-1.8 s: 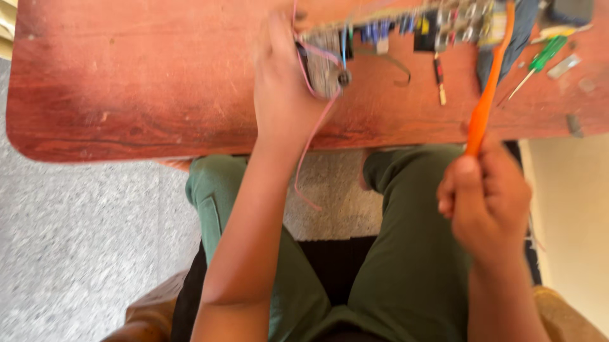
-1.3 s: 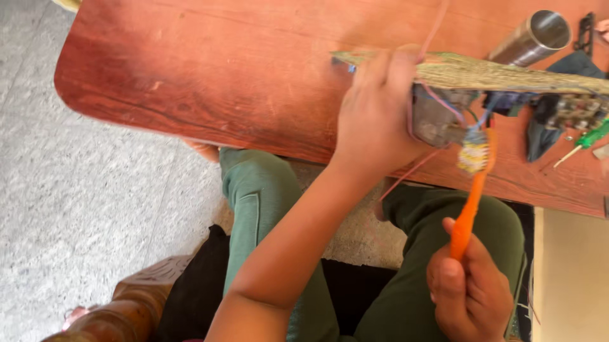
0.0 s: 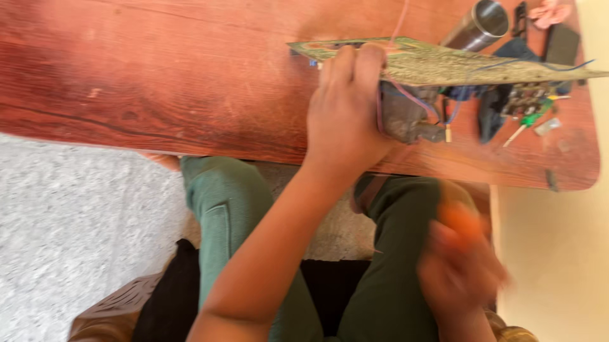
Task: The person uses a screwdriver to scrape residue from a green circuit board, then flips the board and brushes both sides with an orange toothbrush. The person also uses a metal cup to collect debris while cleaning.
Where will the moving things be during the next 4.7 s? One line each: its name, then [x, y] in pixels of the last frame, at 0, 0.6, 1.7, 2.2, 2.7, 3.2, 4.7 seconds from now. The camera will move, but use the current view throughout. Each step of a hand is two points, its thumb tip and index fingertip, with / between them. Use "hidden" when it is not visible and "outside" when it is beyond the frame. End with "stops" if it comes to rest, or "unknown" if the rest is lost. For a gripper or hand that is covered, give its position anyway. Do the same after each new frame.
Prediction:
circuit board: [442, 68] [424, 68] [423, 69] [406, 69] [412, 67] [411, 64] outside
orange toothbrush: [457, 214] [446, 179] [456, 141] [463, 134] [463, 124] [496, 219] [481, 1]
left hand: [432, 119]/[389, 56] [419, 116]/[379, 57] [394, 99]/[376, 49] [384, 97]/[369, 45] [375, 91]/[370, 48] [382, 95]/[373, 49] outside
right hand: [455, 222]/[461, 221] [434, 213]/[454, 189] [527, 180]/[532, 196] [519, 158]/[529, 195] [537, 159]/[534, 189] outside/[574, 275] outside/[452, 13]

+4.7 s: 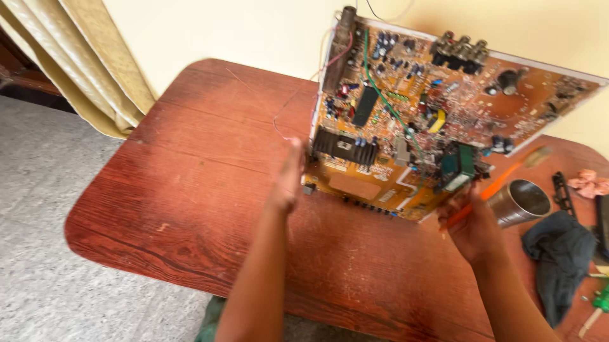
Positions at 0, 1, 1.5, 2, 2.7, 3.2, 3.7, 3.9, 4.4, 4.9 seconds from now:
circuit board: [419, 128] [374, 195] [368, 213] [365, 198] [356, 225] [362, 226] [365, 229] [368, 234] [364, 227] [359, 222]
orange toothbrush: [490, 190] [438, 219] [440, 228] [470, 206] [325, 284] [321, 297] [325, 305] [333, 318] [399, 288] [384, 284]
left hand: [297, 135]/[313, 130] [313, 176]/[307, 191] [314, 193]/[303, 203] [306, 239]/[303, 221] [265, 261]/[266, 270] [285, 263]/[283, 273] [278, 267]/[277, 277] [283, 266]/[281, 276] [283, 268]/[279, 278] [275, 268]/[274, 274]
right hand: [481, 184]/[467, 194] [427, 241]/[428, 238] [443, 250]/[438, 251] [466, 219]/[456, 226] [337, 300]/[344, 302] [329, 320]/[334, 319] [345, 340]/[348, 329] outside/[363, 334] [418, 309]/[426, 306] [394, 301]/[401, 301]

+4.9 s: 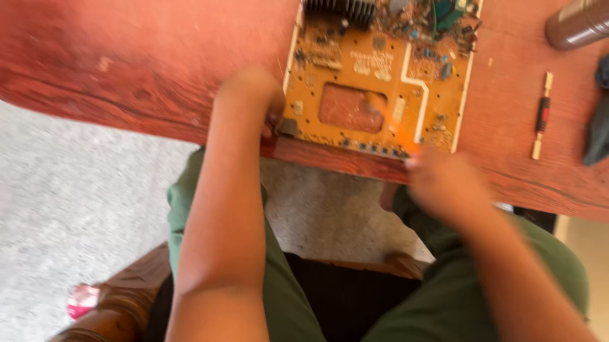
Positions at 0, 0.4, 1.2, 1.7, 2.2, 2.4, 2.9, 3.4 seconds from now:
circuit board: [383, 57] [388, 53] [387, 45] [391, 53] [393, 54] [386, 51] stops
orange toothbrush: [403, 139] outside outside outside outside outside outside outside
left hand: [271, 122]/[271, 129] [271, 122]/[269, 131] [277, 116]/[275, 120] [277, 118]/[275, 121] [286, 121]/[276, 128] [281, 118]/[271, 127] stops
right hand: [413, 157]/[422, 156] [558, 87]/[575, 83] outside outside outside outside outside outside

